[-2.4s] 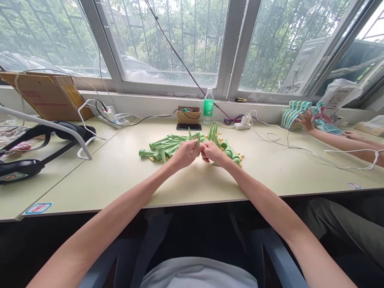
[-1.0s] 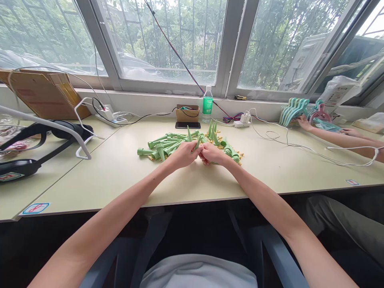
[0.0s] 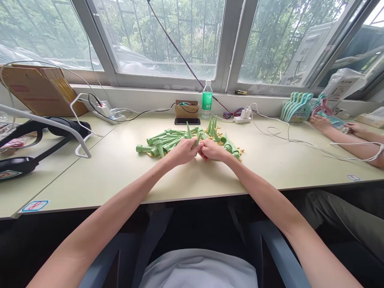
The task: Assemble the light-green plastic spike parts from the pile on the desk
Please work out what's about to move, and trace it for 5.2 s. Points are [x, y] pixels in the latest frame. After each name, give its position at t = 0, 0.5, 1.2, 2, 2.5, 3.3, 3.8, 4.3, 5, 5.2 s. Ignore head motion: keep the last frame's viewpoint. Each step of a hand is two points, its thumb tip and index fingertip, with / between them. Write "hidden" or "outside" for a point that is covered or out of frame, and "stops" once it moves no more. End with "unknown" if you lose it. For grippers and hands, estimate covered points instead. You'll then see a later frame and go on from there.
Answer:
right hand: [199, 149]/[202, 154] [199, 147]/[202, 149] [195, 141]/[204, 145] [195, 141]/[203, 146] [196, 142]/[202, 148] [198, 146]/[203, 154] [199, 149]/[203, 154] [200, 152]/[202, 155] stops

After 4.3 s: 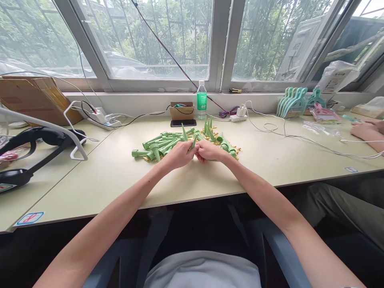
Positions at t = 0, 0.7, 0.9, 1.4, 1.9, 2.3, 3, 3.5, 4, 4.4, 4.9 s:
light-green plastic spike assembly: [191, 143] [192, 144] [191, 143] [191, 143] [189, 142] [187, 139] [185, 139] stops
left hand: [199, 147]/[192, 154] [199, 147]/[190, 155] [199, 147]/[190, 154] [197, 145]/[191, 151] [196, 141]/[193, 147] [193, 134]/[188, 145] [192, 134]/[187, 146] [188, 129]/[186, 146] [188, 130]/[186, 145] [188, 130]/[184, 145] [190, 135]/[182, 147]
right hand: [197, 154]/[199, 156] [197, 154]/[199, 156] [197, 154]/[198, 156] [193, 146]/[199, 151] [190, 139]/[199, 145] [185, 138]/[195, 149] [185, 137]/[196, 150] [186, 140]/[192, 150] [185, 137]/[193, 149] [184, 139]/[193, 149] [184, 136]/[198, 145]

